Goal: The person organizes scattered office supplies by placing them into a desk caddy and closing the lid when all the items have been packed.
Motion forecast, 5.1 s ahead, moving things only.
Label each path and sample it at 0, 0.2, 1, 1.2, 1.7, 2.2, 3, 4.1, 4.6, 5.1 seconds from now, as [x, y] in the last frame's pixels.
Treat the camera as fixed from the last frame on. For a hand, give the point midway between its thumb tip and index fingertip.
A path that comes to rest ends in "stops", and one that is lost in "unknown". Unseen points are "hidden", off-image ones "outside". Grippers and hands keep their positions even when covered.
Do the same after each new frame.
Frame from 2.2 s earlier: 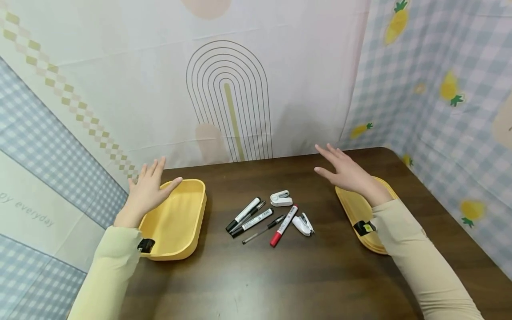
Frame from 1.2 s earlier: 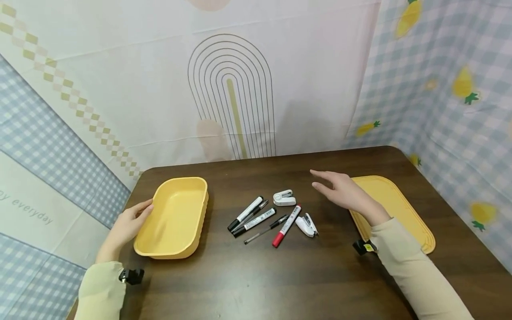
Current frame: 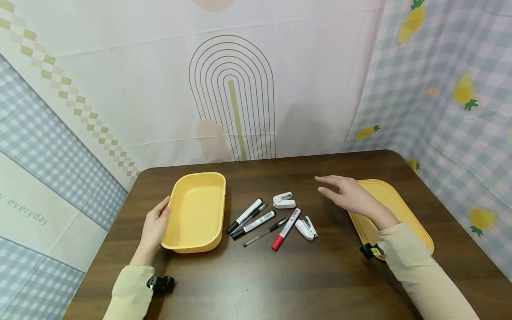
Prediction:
small white stapler: [306, 228] [306, 228] [306, 228] [306, 228] [306, 228] [305, 228] [306, 223] [307, 220] [306, 205] [305, 169]
left hand: [171, 201] [172, 201] [172, 211] [171, 214] [172, 217] [172, 222] [173, 222] [176, 218] [177, 218] unknown
right hand: [319, 183] [319, 184] [314, 192] [311, 198] [303, 212] [301, 224] [303, 221] [306, 217] [306, 203] [305, 166]

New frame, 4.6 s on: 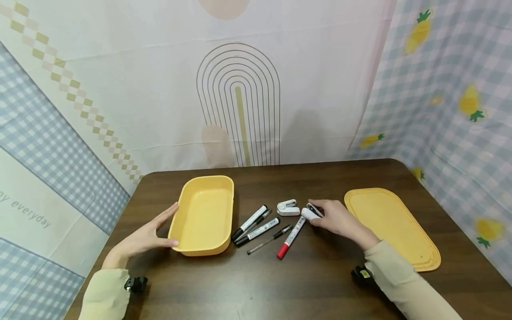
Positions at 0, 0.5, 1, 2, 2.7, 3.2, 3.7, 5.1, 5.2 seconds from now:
small white stapler: [311, 212] [311, 175] [288, 164] [215, 153] [202, 172] [203, 188] [209, 195] [217, 198] [217, 198]
right hand: [311, 210] [311, 173] [289, 161] [217, 153] [207, 175] [209, 191] [214, 198] [213, 179] [214, 179]

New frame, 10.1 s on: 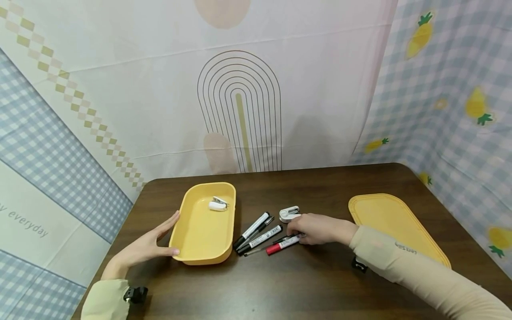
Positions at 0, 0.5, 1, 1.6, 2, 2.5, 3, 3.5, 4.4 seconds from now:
red-capped marker: [287, 243] [287, 243] [287, 238] [285, 215] [285, 201] [285, 191] [270, 185] [243, 180] [204, 170]
right hand: [296, 238] [296, 238] [298, 234] [295, 213] [295, 201] [294, 192] [280, 186] [253, 180] [215, 174]

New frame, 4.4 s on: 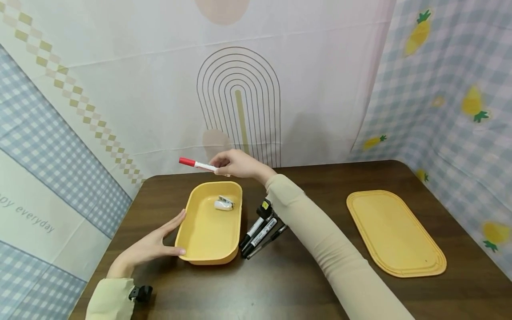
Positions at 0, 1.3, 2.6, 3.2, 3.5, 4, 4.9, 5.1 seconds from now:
red-capped marker: [204, 166] [213, 195] [211, 213] [213, 216] stops
right hand: [215, 170] [217, 198] [215, 217] [215, 220] [217, 220] [218, 220] [215, 207] [215, 195]

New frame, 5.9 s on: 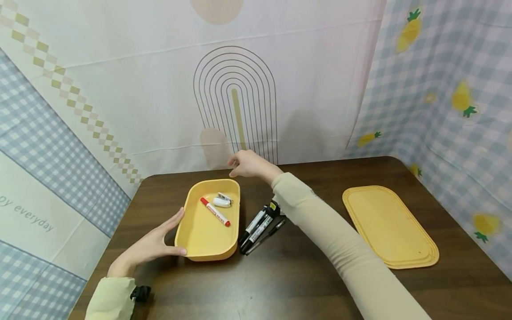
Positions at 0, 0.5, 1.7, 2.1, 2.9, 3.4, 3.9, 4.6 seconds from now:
right hand: [230, 171] [243, 173] [265, 206] [268, 215] [274, 228] [274, 233] [274, 236] [280, 238]

